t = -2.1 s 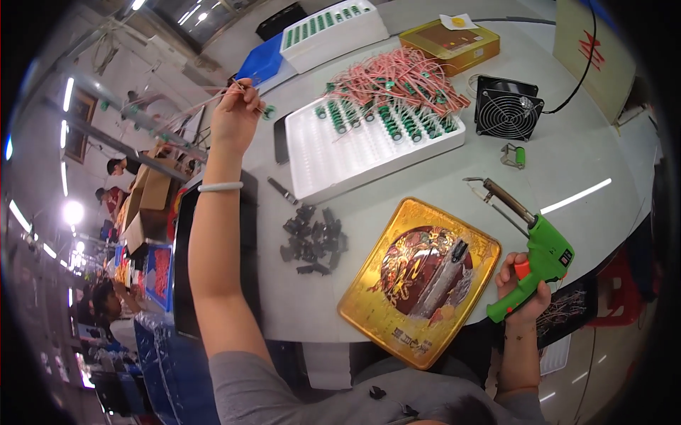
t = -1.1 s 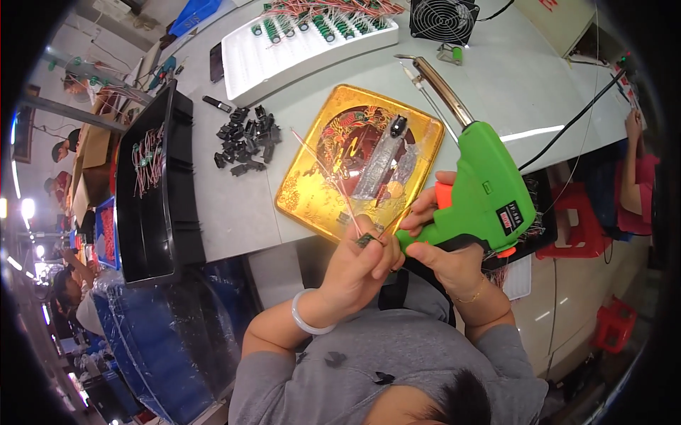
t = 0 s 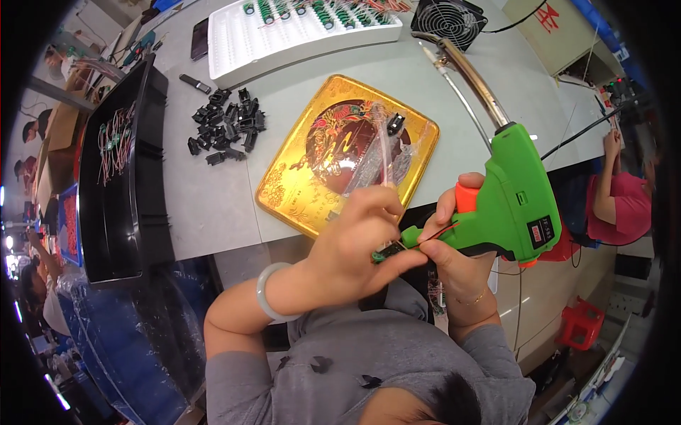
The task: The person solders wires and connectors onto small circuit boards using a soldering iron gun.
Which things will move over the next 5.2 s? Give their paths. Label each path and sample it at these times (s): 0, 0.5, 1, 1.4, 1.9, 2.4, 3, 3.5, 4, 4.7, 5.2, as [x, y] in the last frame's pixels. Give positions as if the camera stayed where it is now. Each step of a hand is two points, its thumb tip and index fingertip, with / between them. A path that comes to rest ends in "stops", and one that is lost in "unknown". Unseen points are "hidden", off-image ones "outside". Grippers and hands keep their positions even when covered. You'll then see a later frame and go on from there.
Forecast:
green soldering gun: [518, 186] [519, 170] [507, 188] [495, 195] [491, 190] [489, 190] [486, 191] [484, 198] [483, 202] [485, 194] [484, 195]
small green circuit board with wires: [387, 250] [383, 204] [346, 152] [348, 154] [349, 156] stops
left hand: [423, 277]/[393, 248] [395, 199]/[386, 198] [375, 128]/[369, 130] [383, 129]/[373, 130] stops
right hand: [419, 247]/[457, 176] [430, 205]/[471, 152] [503, 221]/[472, 191] [492, 225]/[459, 208] [490, 219]/[457, 214] [488, 216]/[457, 218] [484, 216]/[457, 220] [475, 221]/[451, 228] [472, 224]/[449, 229] [484, 222]/[452, 221] [480, 222]/[451, 225]

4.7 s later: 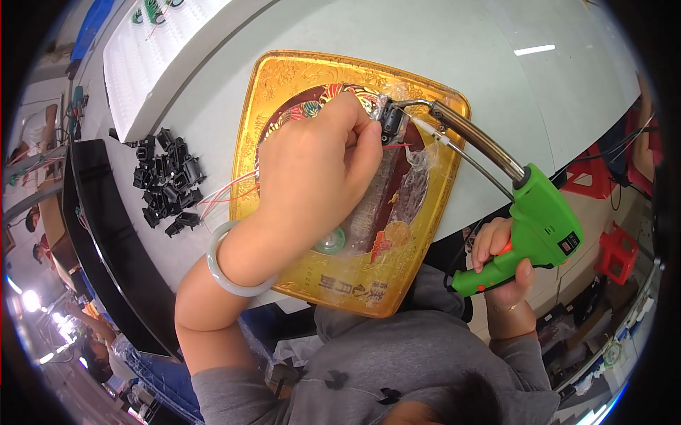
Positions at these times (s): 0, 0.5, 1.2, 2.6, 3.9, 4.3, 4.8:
green soldering gun: [542, 212] [540, 214] [542, 222] [571, 192] [576, 175] [575, 160] [565, 234]
small green circuit board with wires: [330, 198] [331, 198] [333, 198] [328, 183] [355, 214] [343, 162] [326, 182]
gold tin lid: [350, 178] [350, 178] [350, 178] [350, 178] [362, 201] stops
right hand: [535, 268]/[492, 248] [531, 268]/[490, 253] [531, 277]/[489, 252] [569, 251]/[518, 201] [582, 227]/[531, 176] [580, 226]/[529, 177] [549, 286]/[522, 236]

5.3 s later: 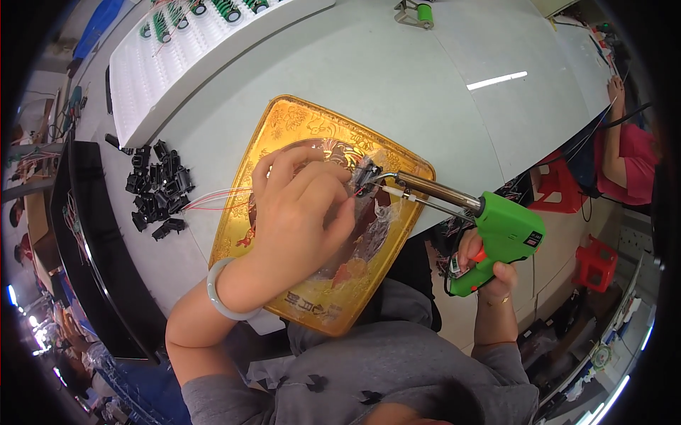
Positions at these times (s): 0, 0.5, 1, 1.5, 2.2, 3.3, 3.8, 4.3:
green soldering gun: [504, 223] [502, 223] [500, 231] [497, 244] [516, 233] [498, 127] [487, 124] [493, 115]
small green circuit board with wires: [296, 189] [295, 191] [293, 193] [293, 193] [292, 193] [296, 186] [291, 179] [57, 365]
black plastic connector: [366, 177] [366, 177] [366, 177] [366, 177] [366, 177] [365, 173] [355, 164] [66, 340]
left hand: [342, 201]/[337, 201] [340, 201]/[336, 202] [339, 201]/[334, 202] [336, 198]/[333, 202] [335, 196]/[331, 198] [323, 183]/[314, 167] [306, 190]/[287, 188] unknown
right hand: [502, 266]/[471, 253] [500, 264]/[471, 258] [491, 271]/[467, 264] [479, 285]/[460, 269] [502, 279]/[472, 249] [490, 169]/[465, 129] [483, 171]/[445, 131] [489, 160]/[456, 123]

